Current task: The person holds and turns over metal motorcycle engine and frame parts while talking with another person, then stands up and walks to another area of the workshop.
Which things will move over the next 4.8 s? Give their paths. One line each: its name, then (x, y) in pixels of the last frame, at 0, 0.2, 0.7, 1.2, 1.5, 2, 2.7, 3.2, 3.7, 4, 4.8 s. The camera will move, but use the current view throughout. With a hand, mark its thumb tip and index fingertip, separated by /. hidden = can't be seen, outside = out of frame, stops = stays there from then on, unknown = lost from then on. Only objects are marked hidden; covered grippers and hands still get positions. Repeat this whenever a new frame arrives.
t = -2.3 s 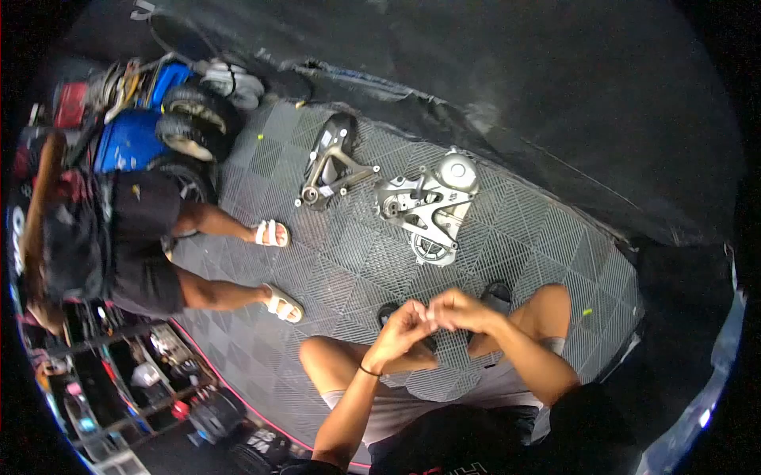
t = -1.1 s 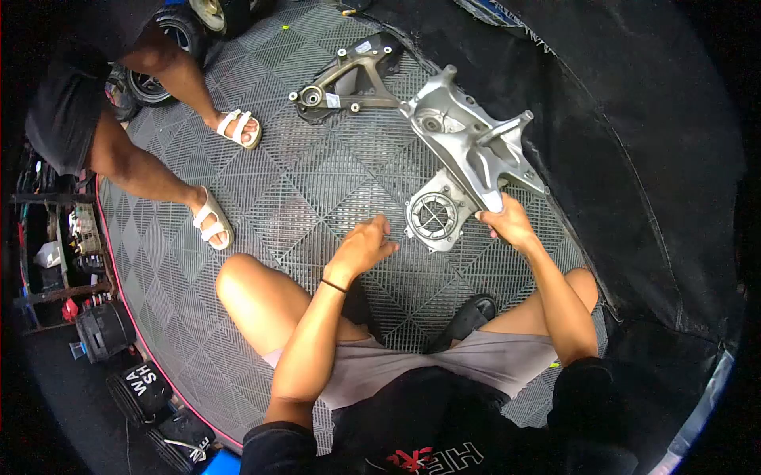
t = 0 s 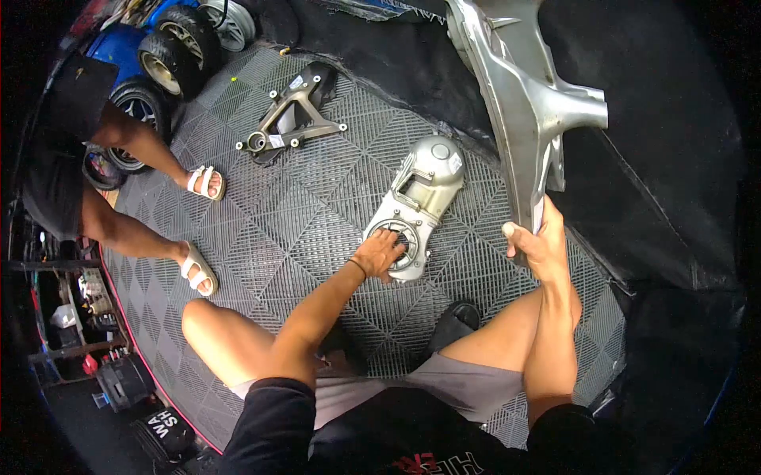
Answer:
silver cast swingarm bracket: (523, 95) (539, 101) (549, 71) (541, 70) (536, 71) (533, 74) (532, 79) (535, 77) (543, 72) stops
silver engine transmission cover: (415, 208) (409, 220) (330, 157) (289, 114) (289, 111) (287, 97) (347, 419) (170, 337) (166, 399) (233, 296) (216, 288)
left hand: (388, 280)/(399, 249) (378, 302)/(390, 267) (328, 320)/(334, 279) (317, 305)/(316, 273) (332, 319)/(329, 284) (380, 357)/(354, 291) outside/(245, 274) (119, 405)/(144, 302) (123, 428)/(141, 327) (305, 420)/(264, 249) (343, 443)/(245, 333)
right hand: (502, 227)/(511, 199) (511, 219)/(519, 196) (520, 197)/(526, 181) (515, 192)/(522, 174) (512, 195)/(521, 180) (509, 196)/(516, 176) (514, 201)/(519, 181) (515, 195)/(521, 175) (515, 191)/(522, 175) (517, 191)/(525, 176) (510, 192)/(520, 178)

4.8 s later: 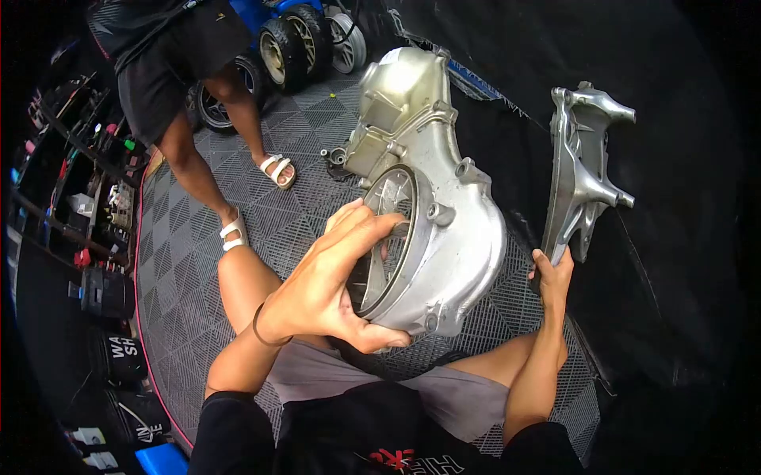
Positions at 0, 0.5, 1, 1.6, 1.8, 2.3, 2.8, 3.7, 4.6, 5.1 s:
silver cast swingarm bracket: (580, 172) (580, 171) (581, 171) (578, 177) (575, 173) (574, 176) (569, 173) (555, 172) (530, 170) (520, 163)
silver engine transmission cover: (419, 184) (456, 174) (463, 105) (479, 164) (489, 194) (473, 236) (444, 232) (437, 238) stops
left hand: (398, 344)/(401, 221) (398, 353)/(406, 230) (411, 347)/(424, 248) (417, 319)/(434, 262) (420, 314)/(436, 272) (422, 310)/(437, 281) (404, 297)/(415, 277) (410, 268)/(406, 246) (408, 338)/(421, 320) (414, 325)/(416, 322)
right hand: (535, 249)/(545, 244) (536, 250)/(545, 244) (535, 248)/(545, 243) (540, 252)/(548, 247) (539, 254)/(550, 248) (543, 259)/(555, 250) (539, 256)/(548, 253) (530, 259)/(541, 251) (511, 247)/(521, 243) (505, 246)/(516, 243)

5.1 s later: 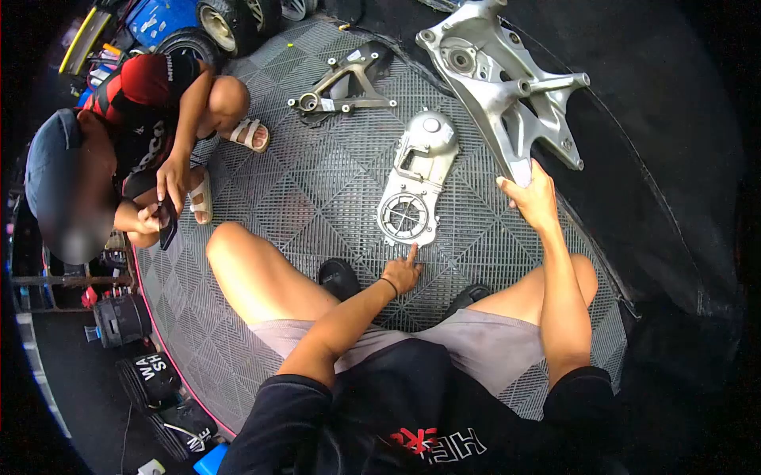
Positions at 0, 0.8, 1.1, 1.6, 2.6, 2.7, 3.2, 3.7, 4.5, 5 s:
silver cast swingarm bracket: (505, 83) (493, 96) (491, 102) (480, 92) (438, 129) (430, 137) (434, 167) (423, 115) (454, 104) (444, 94)
left hand: (417, 272)/(418, 268) (419, 269)/(418, 264) (426, 263)/(427, 257) (422, 268)/(428, 258) (416, 274)/(421, 246) (414, 281)/(420, 254) (409, 303)/(422, 273) (413, 318)/(430, 290) (411, 326)/(429, 305) (415, 321)/(429, 307)
right hand: (502, 179)/(513, 174) (495, 186)/(510, 171) (493, 189)/(516, 177) (491, 188)/(512, 168) (483, 195)/(507, 171) (481, 198)/(502, 173) (470, 206)/(488, 179) (456, 207)/(475, 178) (499, 187)/(471, 193) (528, 192)/(486, 201)

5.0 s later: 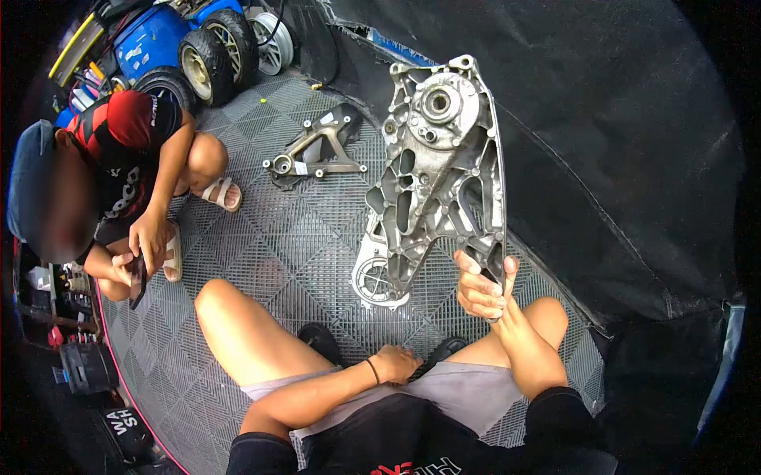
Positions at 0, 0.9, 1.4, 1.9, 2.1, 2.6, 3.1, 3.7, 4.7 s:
silver cast swingarm bracket: (440, 176) (459, 179) (469, 176) (476, 175) (475, 177) (473, 172) (468, 173) (456, 188) (445, 215)
left hand: (405, 377)/(416, 363) (433, 367)/(438, 359) (432, 369)/(434, 362) (431, 396)/(434, 369) (433, 398)/(436, 369) (437, 396)/(435, 367) (443, 394)/(438, 367) (439, 393)/(435, 365) (438, 384)/(430, 361)
right hand: (513, 258)/(478, 269) (530, 256)/(497, 269) (538, 255)/(508, 267) (543, 255)/(513, 264) (543, 255)/(513, 266) (543, 260)/(511, 272) (536, 257)/(504, 269) (490, 234)/(469, 245) (426, 239)/(429, 246)

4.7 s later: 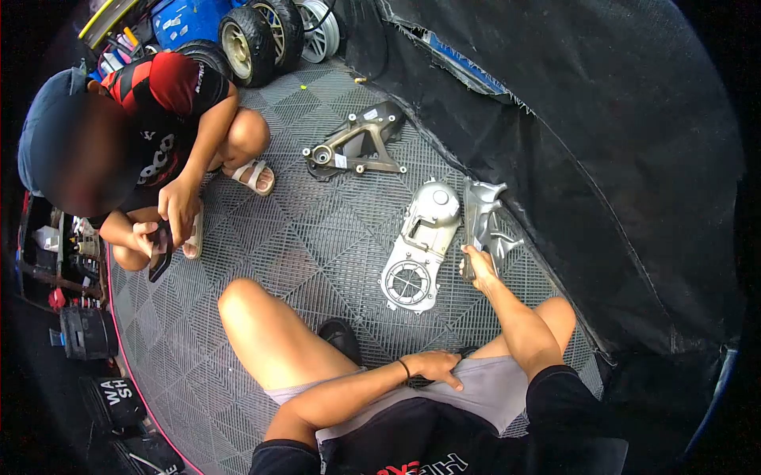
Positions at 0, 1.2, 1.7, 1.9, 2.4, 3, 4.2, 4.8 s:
right hand: (463, 247)/(464, 254) (495, 211)/(466, 227) (503, 207)/(472, 214) (467, 244)/(465, 239) (468, 248)/(469, 237) (470, 241)/(474, 230) (486, 265)/(492, 246) (490, 255)/(495, 236)

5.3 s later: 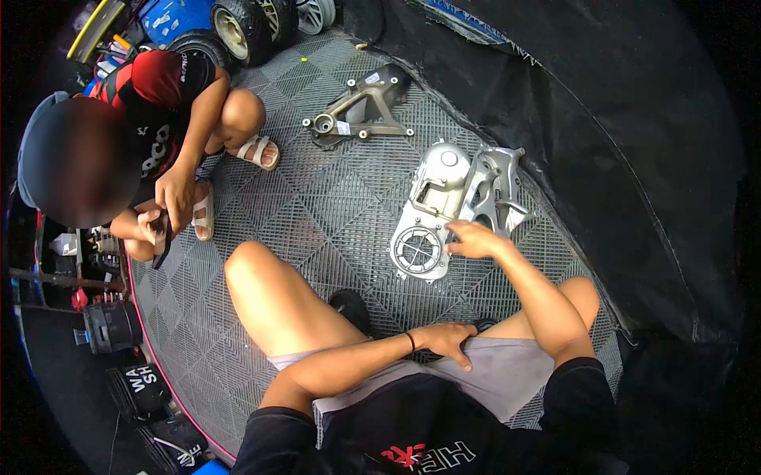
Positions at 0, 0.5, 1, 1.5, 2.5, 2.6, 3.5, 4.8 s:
right hand: (445, 252)/(447, 227) (425, 274)/(427, 248) (424, 274)/(427, 248) (428, 275)/(430, 248) (434, 288)/(435, 265) (434, 288)/(435, 264) (450, 257)/(460, 233) (452, 258)/(457, 240)

